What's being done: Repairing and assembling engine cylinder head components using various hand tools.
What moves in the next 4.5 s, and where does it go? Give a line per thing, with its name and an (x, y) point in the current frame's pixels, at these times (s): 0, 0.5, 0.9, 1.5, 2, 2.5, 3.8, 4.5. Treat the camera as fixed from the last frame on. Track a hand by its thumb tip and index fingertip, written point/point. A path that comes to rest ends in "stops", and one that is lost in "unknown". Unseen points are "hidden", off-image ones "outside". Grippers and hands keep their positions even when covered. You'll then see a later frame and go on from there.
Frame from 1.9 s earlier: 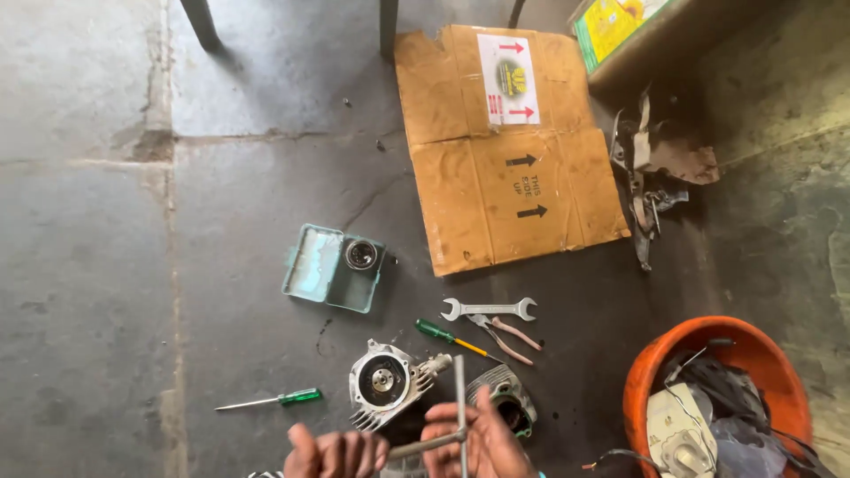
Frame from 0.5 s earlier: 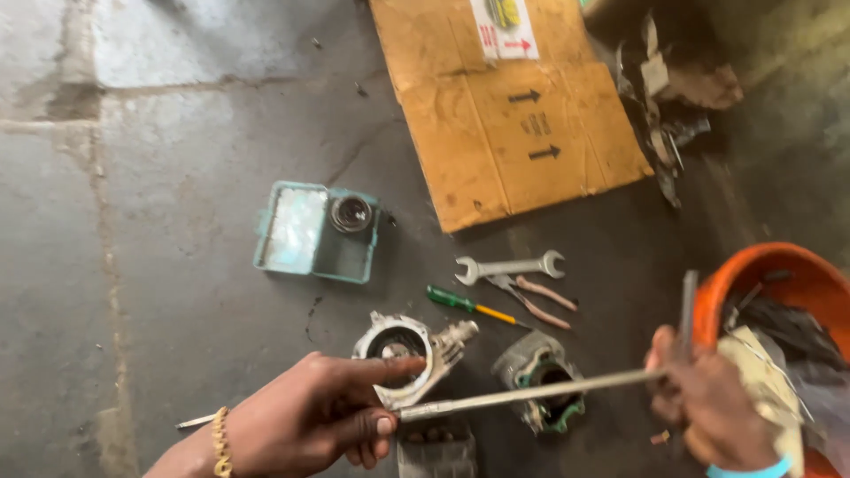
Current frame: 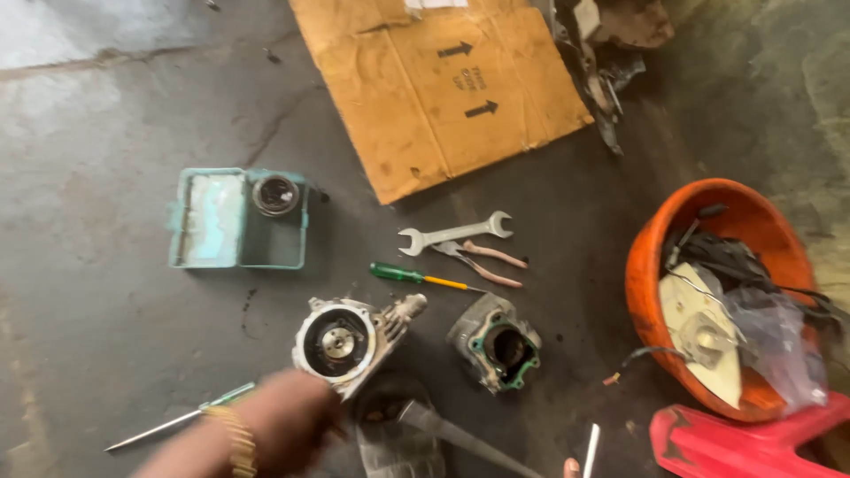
T-handle socket wrench: (502, 400) (511, 421) (501, 416) stops
pink-handled pliers: (475, 259) (475, 259) (475, 259) (480, 269) (481, 268) (477, 264) (464, 266) (344, 328)
silver finned cylinder head: (345, 344) (345, 344) (359, 353) (368, 359) (365, 356) (366, 354) (361, 349) (344, 352)
double open-ended spanner: (456, 234) (456, 234) (456, 234) (456, 234) (464, 249) (468, 247) (462, 233) (462, 233)
left hand: (319, 438)/(334, 433) (320, 333)/(327, 304) (331, 339)/(332, 325) (330, 348)/(339, 335) (330, 346)/(336, 332) (332, 345)/(336, 331) (336, 336)/(329, 315) (333, 331)/(286, 286)

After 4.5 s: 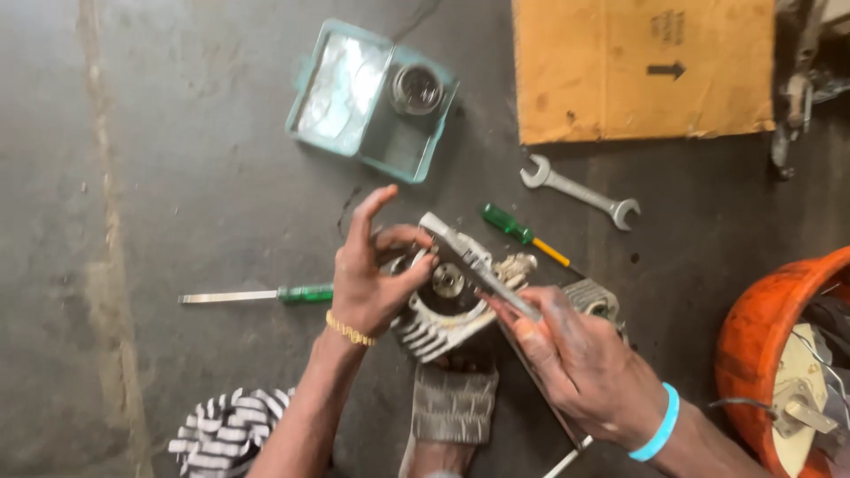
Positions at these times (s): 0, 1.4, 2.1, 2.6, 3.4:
pink-handled pliers: (485, 274) (476, 267) (485, 247) (470, 262) (464, 282)
left hand: (430, 257)/(393, 185) (427, 260)/(394, 180) (429, 259)/(381, 169) (430, 256)/(383, 168) (434, 264)/(391, 180)
right hand: (516, 327)/(498, 299) (530, 311)/(512, 299) (530, 308)/(518, 296) (523, 311)/(521, 298) (514, 326)/(501, 300)

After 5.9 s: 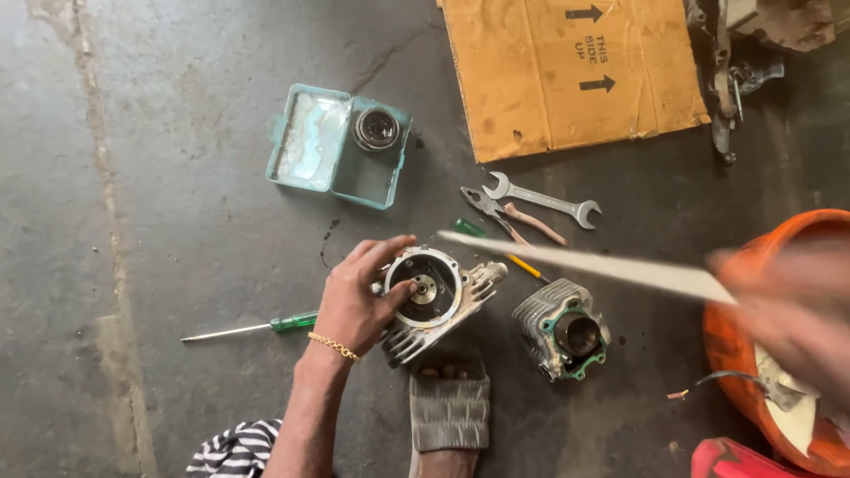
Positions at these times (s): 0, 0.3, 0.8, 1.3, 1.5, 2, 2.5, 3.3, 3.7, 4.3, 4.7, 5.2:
T-handle socket wrench: (584, 263) (504, 206) (473, 192) (446, 182) (426, 188) (413, 213) (509, 257) (435, 167) (442, 193) (454, 207) (452, 209) (456, 189)
left hand: (411, 286)/(413, 238) (410, 285)/(413, 246) (408, 285)/(408, 250) (407, 279)/(406, 243) (397, 286)/(386, 235) (398, 297)/(375, 258) (397, 297)/(372, 258) (467, 246)/(471, 202) (440, 199)/(433, 188) (476, 202)/(457, 199) (479, 203)/(502, 167) (494, 204)/(472, 175)
right hand: (765, 287)/(754, 259) (546, 185)/(543, 162) (510, 162)/(507, 135) (469, 129)/(482, 128) (425, 156)/(458, 137) (475, 129)/(476, 138) (429, 138)/(463, 145) (417, 259)/(402, 166) (547, 246)/(543, 227) (443, 227)/(436, 222) (427, 191)/(393, 185) (443, 226)/(423, 221)

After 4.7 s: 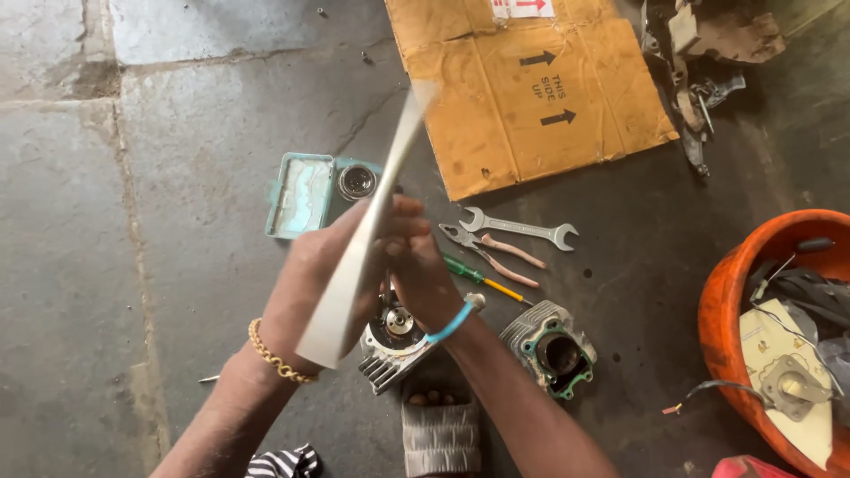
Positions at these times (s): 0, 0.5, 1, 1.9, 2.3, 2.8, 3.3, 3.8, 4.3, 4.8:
T-handle socket wrench: (388, 246) (382, 225) (383, 229) (359, 231) (340, 219) (336, 202) (343, 227) (353, 220) (368, 218) (381, 217)
left hand: (399, 237)/(416, 207) (416, 237)/(395, 215) (400, 233)/(379, 222) (394, 240)/(397, 212) (375, 208)/(343, 195) (357, 202)/(352, 197) (367, 232)/(383, 207) (385, 220)/(357, 205) (384, 235)/(383, 200) (354, 226)/(357, 206)
right hand: (386, 234)/(365, 232) (394, 262)/(385, 260) (396, 257)/(366, 222) (380, 227)/(359, 218) (370, 251)/(369, 239) (391, 218)/(362, 209) (375, 250)/(358, 225) (378, 256)/(370, 236) (387, 233)/(361, 217) (404, 229)/(365, 241)

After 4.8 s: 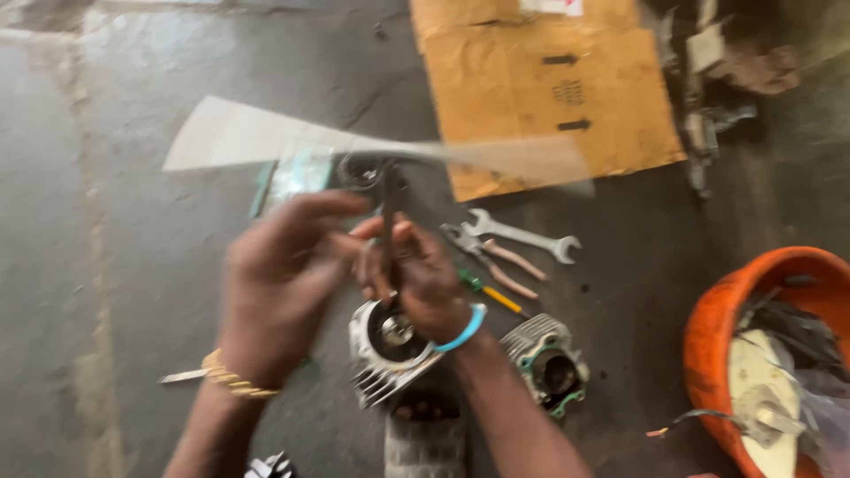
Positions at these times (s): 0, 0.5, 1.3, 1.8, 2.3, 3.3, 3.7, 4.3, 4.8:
T-handle socket wrench: (388, 226) (399, 212) (581, 229) (584, 283) (536, 268) stops
left hand: (353, 233)/(354, 208) (337, 298)/(343, 281) (374, 314)/(398, 293) (374, 315)/(390, 303) (374, 318)/(381, 310) (367, 325)/(365, 320) (371, 298)/(385, 290) (348, 317)/(341, 286) (369, 375)/(355, 314)
right hand: (402, 234)/(354, 243) (399, 251)/(378, 257) (622, 208)/(576, 229) (605, 255)/(602, 257) (565, 269)/(553, 272) (489, 262)/(478, 263) (485, 259)/(474, 259) (407, 345)/(397, 322) (385, 353)/(385, 317)

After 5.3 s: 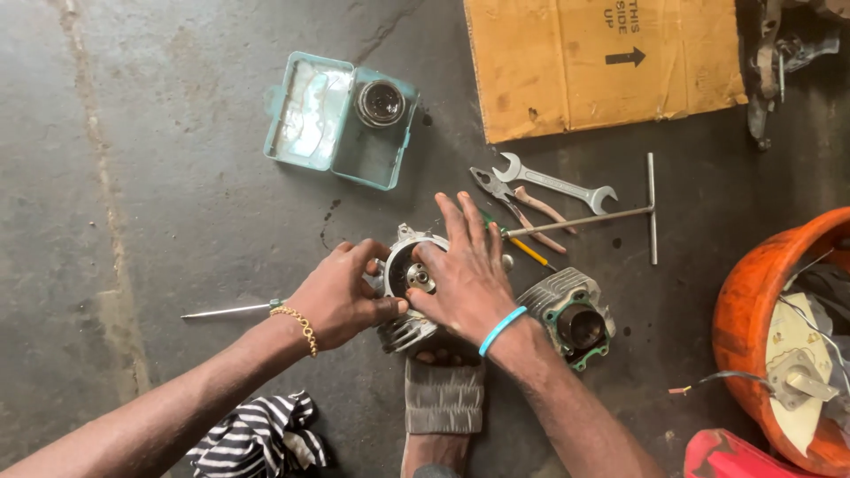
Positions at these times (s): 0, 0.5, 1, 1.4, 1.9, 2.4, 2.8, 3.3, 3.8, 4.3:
silver finned cylinder head: (420, 284) (421, 284) (419, 286) (418, 284) (429, 287) (421, 279) (421, 277) (420, 328) (423, 340) (433, 309)
left hand: (399, 309)/(385, 259) (400, 309)/(385, 262) (401, 308)/(382, 262) (422, 328)/(389, 250) (433, 356)/(389, 255) (386, 243)/(391, 278) (380, 239)/(384, 281) (378, 310)/(370, 296) (400, 402)/(382, 351) (407, 366)/(377, 304)
right hand: (414, 296)/(420, 261) (415, 295)/(419, 260) (427, 254)/(430, 242) (421, 290)/(407, 259) (459, 323)/(451, 234) (441, 231)/(453, 265) (451, 234)/(481, 279) (442, 313)/(484, 277) (456, 399)/(486, 338) (489, 293)/(483, 263)

